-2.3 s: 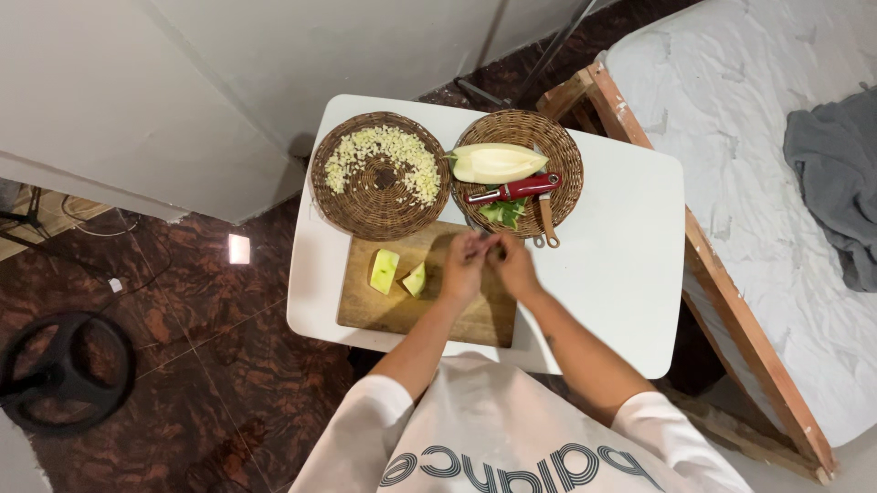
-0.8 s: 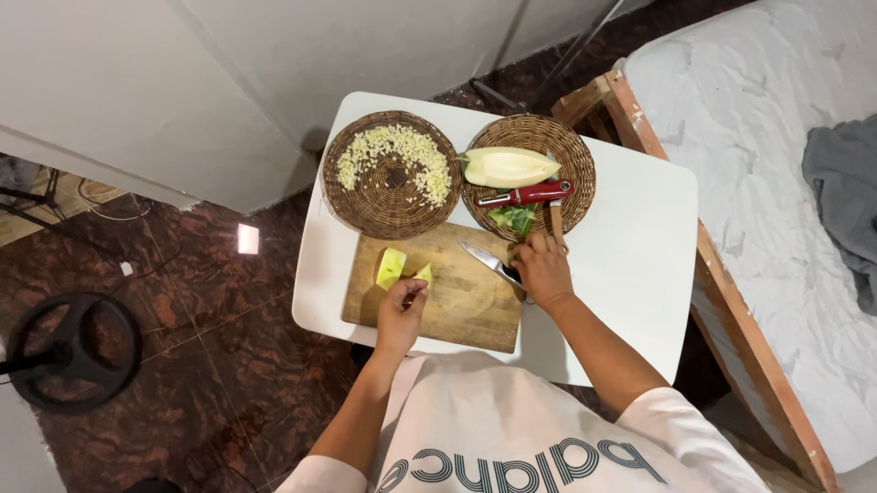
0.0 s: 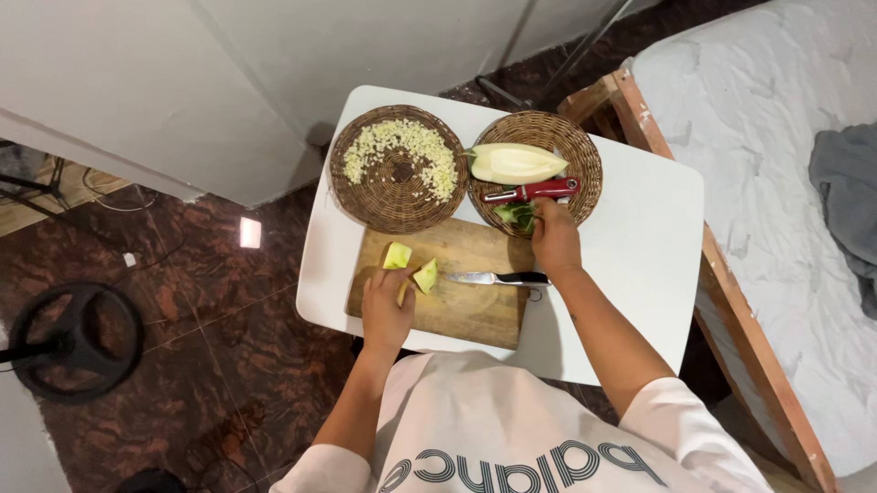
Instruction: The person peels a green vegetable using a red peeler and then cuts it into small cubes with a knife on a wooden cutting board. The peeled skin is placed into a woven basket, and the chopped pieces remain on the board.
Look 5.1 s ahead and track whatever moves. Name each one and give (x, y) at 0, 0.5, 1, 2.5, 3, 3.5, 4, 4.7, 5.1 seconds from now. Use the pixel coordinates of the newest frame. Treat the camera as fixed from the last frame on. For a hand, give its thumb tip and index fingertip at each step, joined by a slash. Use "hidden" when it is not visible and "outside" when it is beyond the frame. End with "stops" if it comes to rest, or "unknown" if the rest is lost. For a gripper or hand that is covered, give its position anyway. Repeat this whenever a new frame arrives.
black-handled kitchen knife: (496, 278) (487, 272) (431, 307) (404, 284) (402, 275) (396, 268) (402, 288) (411, 285) (411, 283)
left hand: (409, 290)/(408, 274) (390, 285)/(375, 251) (395, 289)/(383, 249) (400, 279)/(400, 262) (399, 280)/(400, 262) (398, 280)/(398, 265) (399, 282)/(399, 266) (405, 275)/(403, 260) (406, 278)/(403, 262)
right hand: (538, 219)/(536, 204) (514, 292)/(507, 266) (449, 321)/(457, 314) (417, 323)/(426, 309) (421, 315)/(422, 301) (413, 303)/(418, 287) (423, 319)/(424, 308) (429, 320)/(433, 304) (432, 327)/(433, 311)

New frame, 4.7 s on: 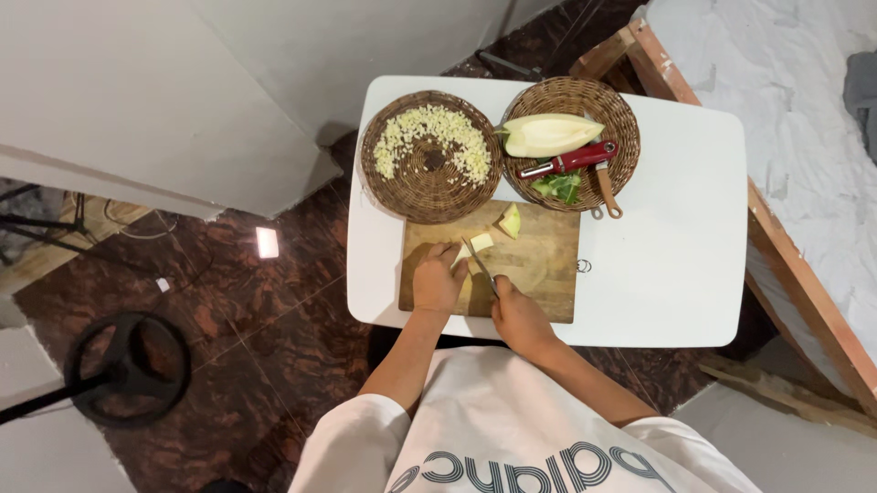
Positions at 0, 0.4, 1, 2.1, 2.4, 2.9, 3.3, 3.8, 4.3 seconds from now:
black-handled kitchen knife: (484, 270) (480, 269) (467, 256) (480, 272) (478, 270) (469, 256) (472, 256) (480, 267) (479, 265)
right hand: (496, 302)/(498, 286) (498, 309)/(497, 293) (481, 290)/(483, 277) (498, 310)/(499, 296) (498, 306)/(495, 291) (482, 289)/(485, 275) (487, 279)/(493, 270) (496, 303)/(498, 288) (494, 301)/(499, 290)

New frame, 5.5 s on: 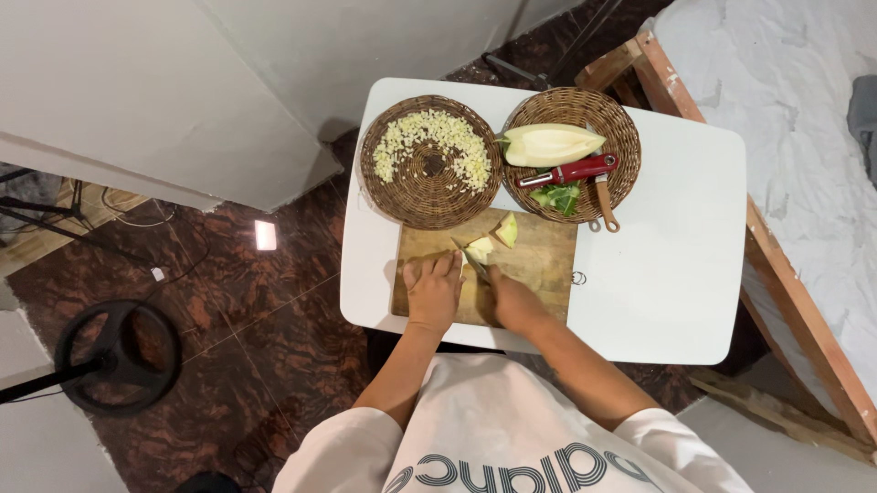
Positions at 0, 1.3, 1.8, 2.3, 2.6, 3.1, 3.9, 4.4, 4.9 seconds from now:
right hand: (493, 295)/(492, 278) (473, 294)/(479, 282) (490, 303)/(489, 289) (496, 307)/(503, 300) (494, 313)/(498, 302) (483, 295)/(483, 280) (493, 304)/(501, 299) (495, 314)/(496, 301) (480, 292)/(480, 280)

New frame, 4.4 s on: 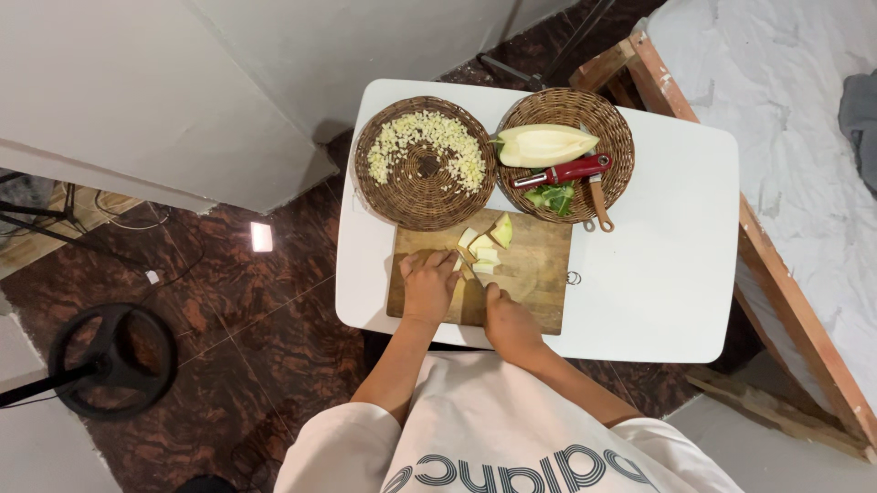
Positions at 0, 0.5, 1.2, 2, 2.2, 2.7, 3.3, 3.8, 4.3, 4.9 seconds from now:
black-handled kitchen knife: (476, 275) (462, 258) (484, 279) (474, 277) (470, 272) (462, 263) (475, 277) (477, 280) (467, 269) (460, 260)
right hand: (493, 315)/(494, 302) (478, 292)/(478, 280) (494, 307)/(500, 296) (493, 314)/(491, 301) (489, 313)/(487, 297) (477, 294)/(477, 283) (492, 305)/(489, 290) (488, 311)/(495, 303) (484, 309)/(483, 294) (476, 294)/(476, 283)

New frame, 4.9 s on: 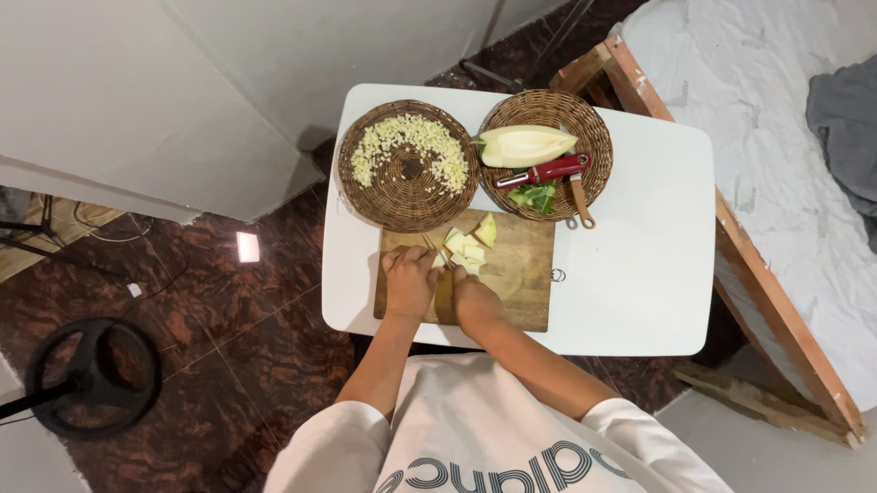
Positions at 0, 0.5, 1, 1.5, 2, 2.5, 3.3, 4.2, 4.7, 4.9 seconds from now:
black-handled kitchen knife: (445, 259) (444, 260) (458, 278) (465, 280) (457, 273) (452, 270) (442, 263) (457, 274) stops
right hand: (462, 291)/(461, 281) (451, 289)/(458, 277) (478, 305)/(476, 293) (475, 306)/(482, 298) (473, 308)/(478, 300) (472, 304)/(469, 293) (459, 293)/(460, 279) (472, 301)/(471, 290) (471, 303)/(481, 298) (470, 302)/(480, 296)

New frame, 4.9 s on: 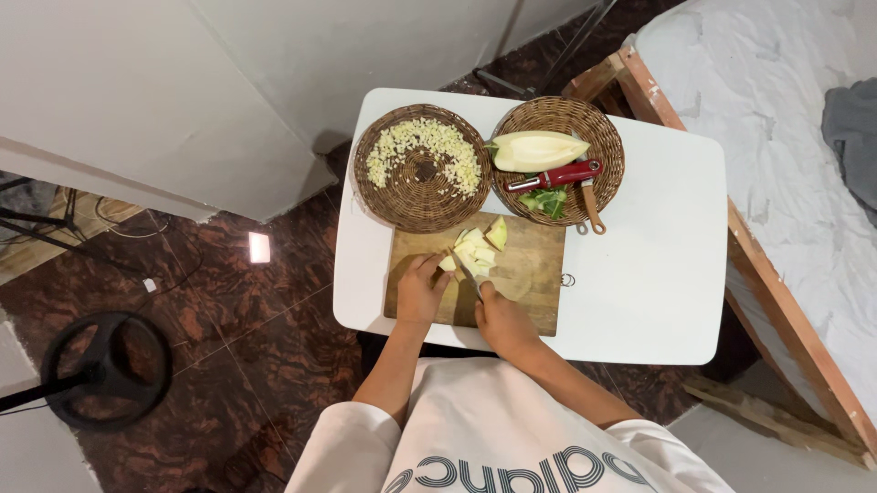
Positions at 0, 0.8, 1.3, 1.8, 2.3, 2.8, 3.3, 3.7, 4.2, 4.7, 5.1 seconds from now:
black-handled kitchen knife: (470, 278) (464, 275) (459, 271) (448, 265) (462, 280) (458, 278) (472, 281) (467, 278) (460, 274) (456, 270) (451, 263)
right hand: (478, 304)/(488, 299) (477, 313)/(482, 303) (477, 310)/(477, 298) (468, 298)/(465, 285) (480, 311)/(478, 304) (474, 306)/(475, 296) (481, 304)/(488, 295) (476, 308)/(485, 301) (474, 311)/(476, 298) (474, 307)/(472, 293) (467, 299)/(467, 287)

